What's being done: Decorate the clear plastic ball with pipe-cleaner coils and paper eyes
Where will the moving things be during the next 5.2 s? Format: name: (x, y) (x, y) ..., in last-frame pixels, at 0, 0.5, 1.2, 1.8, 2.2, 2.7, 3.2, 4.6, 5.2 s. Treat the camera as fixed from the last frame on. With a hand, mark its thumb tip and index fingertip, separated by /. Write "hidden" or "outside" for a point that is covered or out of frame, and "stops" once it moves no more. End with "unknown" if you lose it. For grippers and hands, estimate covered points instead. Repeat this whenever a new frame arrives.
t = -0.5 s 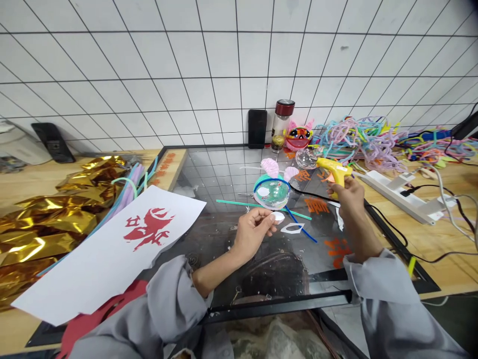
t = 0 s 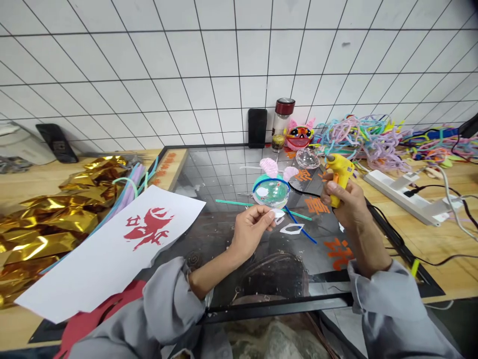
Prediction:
yellow hot glue gun: (340, 172) (320, 196) (311, 202) stops
small white paper eye cutout: (278, 213) (267, 202) (268, 203) (267, 202) (269, 203) (267, 201) (269, 204) (267, 202) (271, 206)
left hand: (274, 213)/(274, 215) (265, 203)/(265, 204) (266, 204)/(267, 206) (265, 204)/(266, 205) (268, 205)/(268, 207) (265, 204)/(266, 204) (268, 206)/(269, 208) (265, 203)/(266, 203) (270, 207)/(271, 207)
right hand: (326, 183)/(326, 179) (309, 207)/(320, 210) (308, 206)/(313, 203) (310, 204)/(316, 200) (309, 205)/(315, 202) (311, 204)/(316, 202) stops

